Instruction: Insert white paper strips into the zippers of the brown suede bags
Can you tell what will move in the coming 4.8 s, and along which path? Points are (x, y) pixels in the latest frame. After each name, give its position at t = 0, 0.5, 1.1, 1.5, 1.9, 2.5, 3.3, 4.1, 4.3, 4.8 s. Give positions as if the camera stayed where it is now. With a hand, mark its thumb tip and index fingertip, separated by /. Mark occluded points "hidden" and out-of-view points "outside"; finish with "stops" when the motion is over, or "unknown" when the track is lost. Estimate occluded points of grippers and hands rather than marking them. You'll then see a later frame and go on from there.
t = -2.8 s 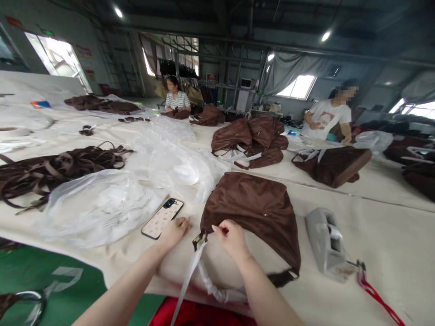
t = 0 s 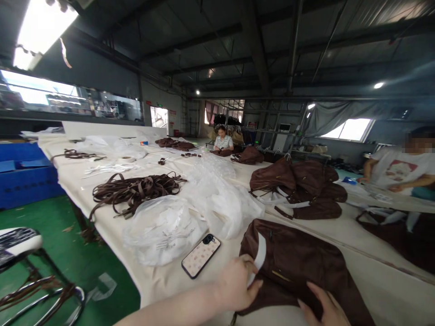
white paper strip: (260, 256) (313, 303) (296, 315) (283, 290) (281, 299) (271, 290) (266, 317) (263, 313) (263, 314) (262, 318)
left hand: (258, 278)/(258, 271) (298, 269)/(293, 264) (298, 271)/(291, 274) (285, 256)/(282, 255) (285, 257)/(283, 258) (286, 262)/(282, 262) (304, 308)/(296, 312) (304, 300)/(286, 302) (304, 297)/(285, 301) (307, 304)/(293, 319)

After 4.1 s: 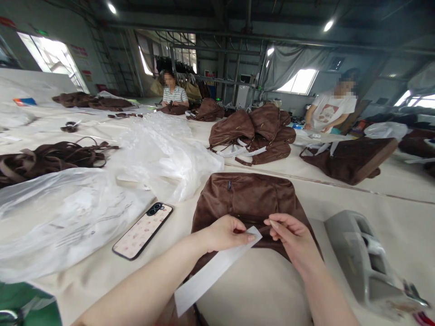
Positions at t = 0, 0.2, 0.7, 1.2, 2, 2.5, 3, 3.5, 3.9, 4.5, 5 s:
white paper strip: (215, 269) (216, 269) (216, 271) (226, 264) (244, 258) (243, 260) (230, 287) (235, 290) (246, 257) (234, 265) (233, 263)
left hand: (257, 239)/(240, 246) (258, 236)/(240, 245) (261, 239)/(248, 255) (267, 235)/(251, 247) (274, 224)/(268, 235) (265, 226)/(264, 232) (263, 235)/(263, 232) (267, 240)/(263, 230) (264, 221)/(266, 234) (259, 230)/(258, 238) (259, 226)/(258, 236)
right hand: (273, 223)/(271, 217) (267, 225)/(258, 217) (264, 233)/(253, 223) (280, 235)/(265, 233) (283, 227)/(271, 225) (270, 227)/(270, 237) (265, 228)/(269, 236) (265, 224)/(270, 237) (265, 222)/(269, 236) (347, 247)/(341, 242) (421, 291)/(405, 288)

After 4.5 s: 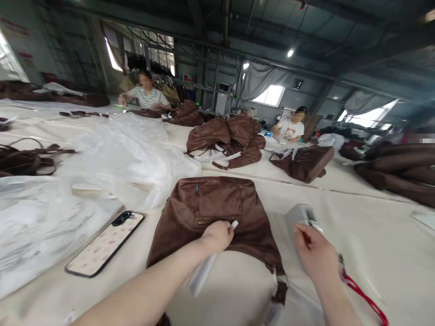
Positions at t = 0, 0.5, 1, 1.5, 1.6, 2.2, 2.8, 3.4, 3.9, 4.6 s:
white paper strip: (207, 264) (205, 263) (205, 266) (207, 264) (207, 263) (212, 263) (207, 257) hidden hidden (213, 278)
left hand: (231, 228)/(230, 236) (231, 224)/(230, 234) (230, 225)/(230, 234) (229, 226)/(229, 234) (229, 226)/(229, 234) (229, 222)/(229, 233) (236, 230)/(236, 243) (230, 236)/(234, 228) (230, 241)/(236, 226) (230, 227)/(231, 238)
right hand: (295, 232)/(292, 229) (338, 255)/(332, 257) (345, 289)/(343, 291) (238, 220)/(237, 228) (236, 222)/(236, 231) (233, 232)/(230, 236) (230, 231)/(232, 238) (248, 216)/(239, 236) (243, 222)/(239, 238) (233, 233)/(232, 240)

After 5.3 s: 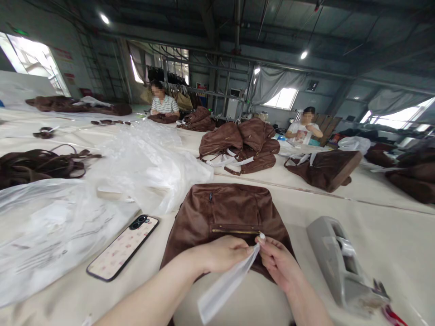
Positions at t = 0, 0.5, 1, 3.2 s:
white paper strip: (230, 283) (252, 291) (259, 287) hidden
left hand: (259, 252)/(252, 265) (196, 201)/(194, 213) (193, 200)/(193, 211) (214, 217)/(214, 222)
right hand: (260, 241)/(258, 245) (257, 239)/(261, 247) (266, 226)/(277, 228) (228, 171)/(229, 171)

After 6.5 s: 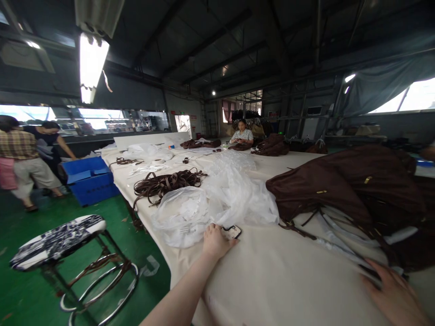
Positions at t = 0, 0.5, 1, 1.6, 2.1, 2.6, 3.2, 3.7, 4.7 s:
brown suede bag: (313, 190) (313, 190) (313, 190) (313, 190) (313, 190) (315, 188) (349, 232) (357, 288) (365, 285)
left hand: (236, 241)/(222, 229) (241, 229)/(228, 220) (242, 225)/(234, 219) (242, 225)/(232, 216) (242, 225)/(232, 221) (243, 228)/(236, 221) (246, 227)/(242, 219) unknown
right hand: (366, 274)/(366, 253) (366, 274)/(366, 259) (369, 275)/(367, 259) (368, 275)/(366, 258) (369, 275)/(367, 259) (365, 270)/(364, 260) outside (354, 304)/(347, 309) (348, 304)/outside

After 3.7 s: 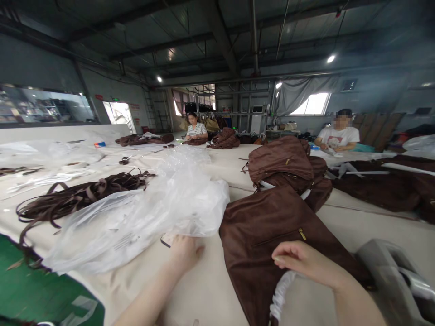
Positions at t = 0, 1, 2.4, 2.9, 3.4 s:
brown suede bag: (279, 244) (283, 241) (250, 234) stops
right hand: (276, 258)/(274, 263) (275, 259)/(284, 274) unknown

